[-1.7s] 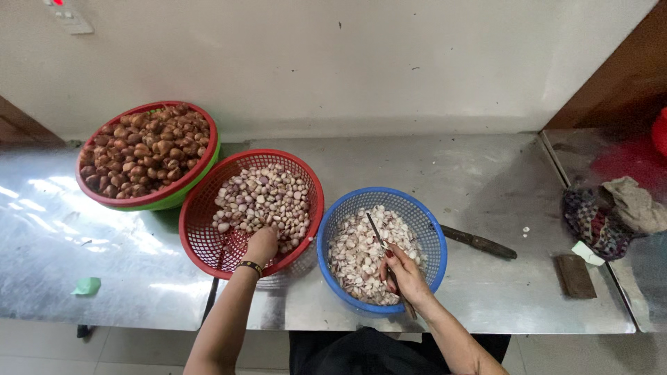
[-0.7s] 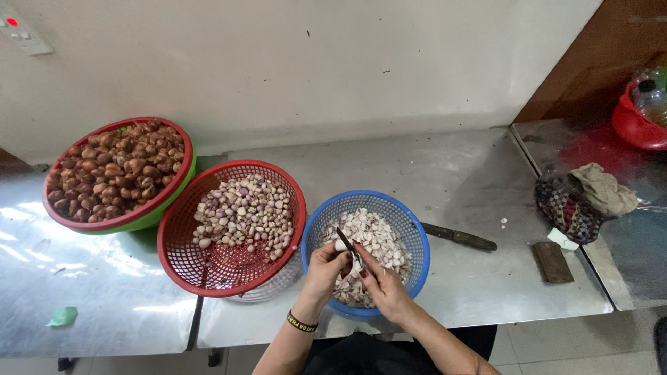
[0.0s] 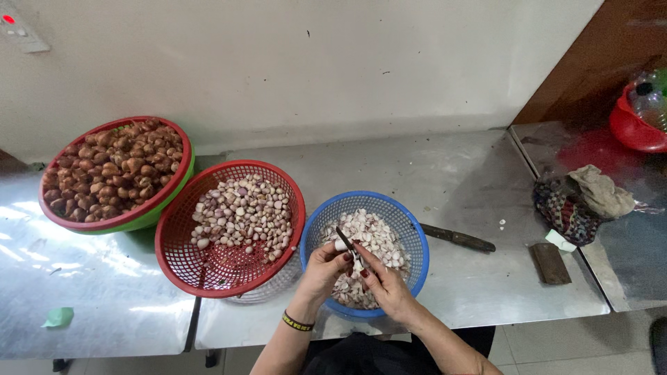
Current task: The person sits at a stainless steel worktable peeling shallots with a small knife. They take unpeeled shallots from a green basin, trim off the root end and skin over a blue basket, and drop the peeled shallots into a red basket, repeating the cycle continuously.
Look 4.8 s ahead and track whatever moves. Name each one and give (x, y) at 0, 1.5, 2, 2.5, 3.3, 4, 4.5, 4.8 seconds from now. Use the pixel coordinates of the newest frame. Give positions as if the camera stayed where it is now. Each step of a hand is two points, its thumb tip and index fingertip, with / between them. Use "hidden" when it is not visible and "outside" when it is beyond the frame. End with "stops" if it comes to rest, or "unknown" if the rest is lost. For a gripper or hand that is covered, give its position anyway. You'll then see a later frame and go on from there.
small dark-bladed knife: (361, 264) (368, 258) (363, 263) (364, 264) (359, 260) (363, 266) (365, 265) (372, 256)
right hand: (363, 270)/(358, 244) (374, 263)/(363, 242) (370, 270)/(359, 246) (367, 273)/(358, 247) (361, 269)/(354, 244) (367, 269)/(356, 245) (367, 265)/(356, 245) (375, 250)/(365, 238)

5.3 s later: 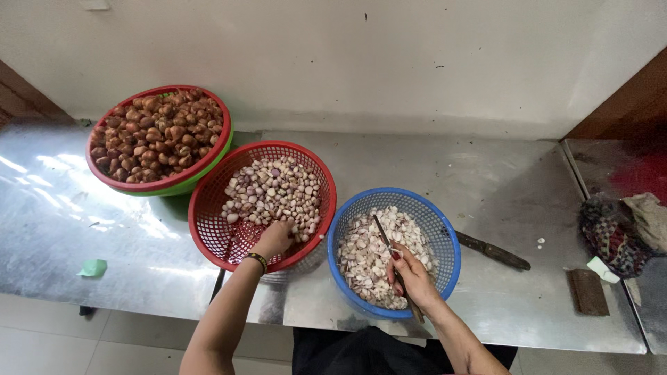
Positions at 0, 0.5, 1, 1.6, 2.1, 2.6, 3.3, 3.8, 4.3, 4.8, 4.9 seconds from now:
small dark-bladed knife: (395, 259) (386, 264) (390, 264) (387, 264) (384, 263) (383, 262) (383, 252) (380, 240) (381, 242) (383, 247) (381, 248)
peeled white shallot: hidden (340, 220) (363, 232) (365, 238) (364, 237) (363, 239) (364, 227) stops
left hand: (296, 235)/(298, 227) (341, 226)/(348, 223) (368, 245)/(372, 238) (371, 250)/(378, 245) (368, 246)/(375, 246) (369, 246)/(373, 247) (371, 234)/(375, 231) stops
right hand: (397, 256)/(390, 242) (382, 266)/(377, 243) (391, 269)/(387, 244) (391, 278)/(388, 248) (387, 279)/(385, 248) (386, 276)/(384, 246) (384, 263)/(382, 233) (381, 248)/(378, 220) (381, 247)/(376, 221) (385, 251)/(377, 229) (383, 250)/(378, 228)

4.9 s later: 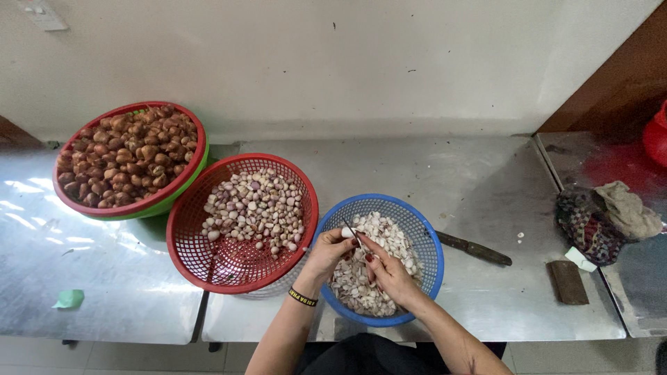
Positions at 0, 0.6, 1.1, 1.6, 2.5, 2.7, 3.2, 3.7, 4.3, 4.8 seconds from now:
small dark-bladed knife: (367, 254) (373, 262) (371, 259) (380, 263) (387, 255) (384, 255) (381, 256) (372, 258) stops
peeled white shallot: hidden hidden hidden hidden hidden hidden (305, 220) (348, 234) (344, 234) (343, 235)
left hand: (356, 237)/(358, 236) (356, 239)/(359, 238) (359, 244)/(362, 243) (366, 246)/(368, 246) (283, 225)/(277, 225) (261, 237)/(258, 225) (311, 226)/(316, 217) (354, 242)/(359, 234) stops
right hand: (369, 257)/(362, 235) (373, 257)/(363, 239) (372, 252)/(360, 259) (382, 259)/(369, 243) (387, 244)/(371, 243) (386, 243)/(371, 241) (381, 246)/(376, 259) (375, 266)/(368, 237) (370, 267)/(363, 237) (369, 268)/(362, 238)

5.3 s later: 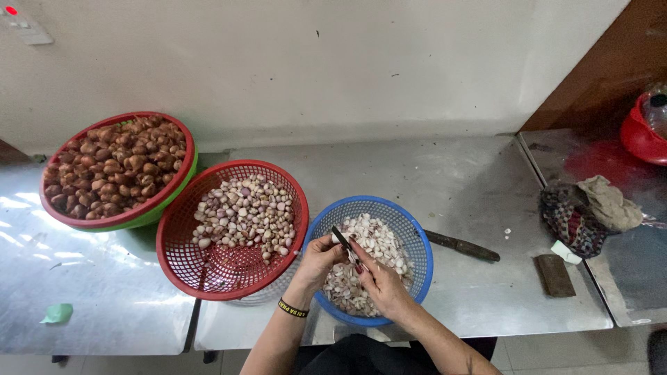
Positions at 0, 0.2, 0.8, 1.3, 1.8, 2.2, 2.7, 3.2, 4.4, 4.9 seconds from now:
small dark-bladed knife: (359, 260) (362, 253) (359, 251) (359, 259) (361, 259) (359, 256) (365, 264) (368, 266) (378, 261) (373, 263)
left hand: (345, 244)/(350, 241) (349, 247)/(353, 243) (349, 247)/(353, 244) (349, 246)/(352, 241) (347, 241)/(350, 238) (352, 248)/(354, 246) (349, 249)/(351, 247) (351, 247)/(351, 247) (270, 240)/(265, 234) (285, 236)/(288, 232)
right hand: (358, 269)/(355, 239) (363, 263)/(358, 234) (359, 258)/(354, 232) (359, 265)/(355, 239) (362, 262)/(354, 239) (358, 256)/(351, 234) (367, 263)/(356, 244) (371, 261)/(359, 242) (378, 254)/(373, 236) (372, 257)/(367, 237)

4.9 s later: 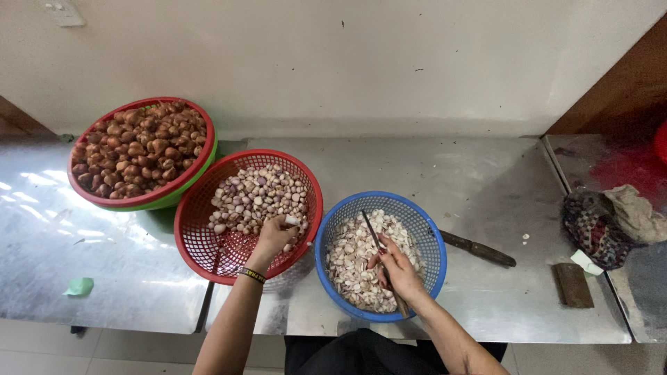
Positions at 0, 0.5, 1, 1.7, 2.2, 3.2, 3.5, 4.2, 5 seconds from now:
small dark-bladed knife: (384, 259) (364, 256) (373, 259) (374, 257) (375, 261) (376, 252) stops
peeled white shallot: (292, 221) (339, 223) (354, 237) (356, 237) (353, 234) (362, 237) (357, 232) (354, 232) (359, 237)
left hand: (298, 227)/(300, 223) (341, 229)/(347, 226) (360, 251)/(365, 244) (363, 252)/(367, 245) (360, 246)/(364, 242) (366, 245)/(370, 244) (364, 241)/(366, 239) (362, 239)/(365, 239) (366, 245)/(368, 244)
right hand: (383, 254)/(379, 233) (366, 265)/(362, 237) (376, 270)/(372, 241) (377, 267)/(372, 237) (379, 273)/(374, 243) (378, 257)/(372, 234) (384, 265)/(377, 243) (383, 261)/(374, 241) (381, 260)/(373, 239)

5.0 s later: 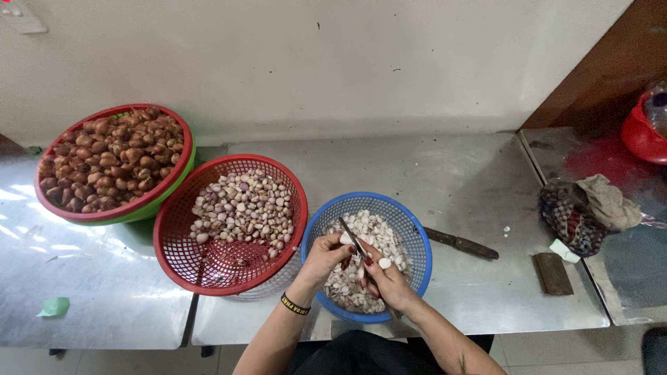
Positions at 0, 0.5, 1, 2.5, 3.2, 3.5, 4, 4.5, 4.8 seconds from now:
round white shallot slice: (385, 264) (390, 269) (389, 256) (381, 279) (386, 274) (381, 270) (389, 271) (386, 263) (390, 268)
left hand: (353, 246)/(355, 245) (358, 254)/(358, 253) (360, 258)/(355, 251) (344, 247)/(348, 245) (347, 244)/(350, 240) (353, 250)/(354, 249) (351, 245)/(353, 241) (351, 243)/(353, 246) (356, 246)/(359, 246)
right hand: (369, 261)/(360, 240) (374, 266)/(362, 245) (377, 254)/(366, 255) (365, 272)/(358, 246) (370, 269)/(361, 247) (363, 264)/(356, 241) (373, 270)/(363, 248) (366, 257)/(358, 267) (374, 266)/(362, 248)

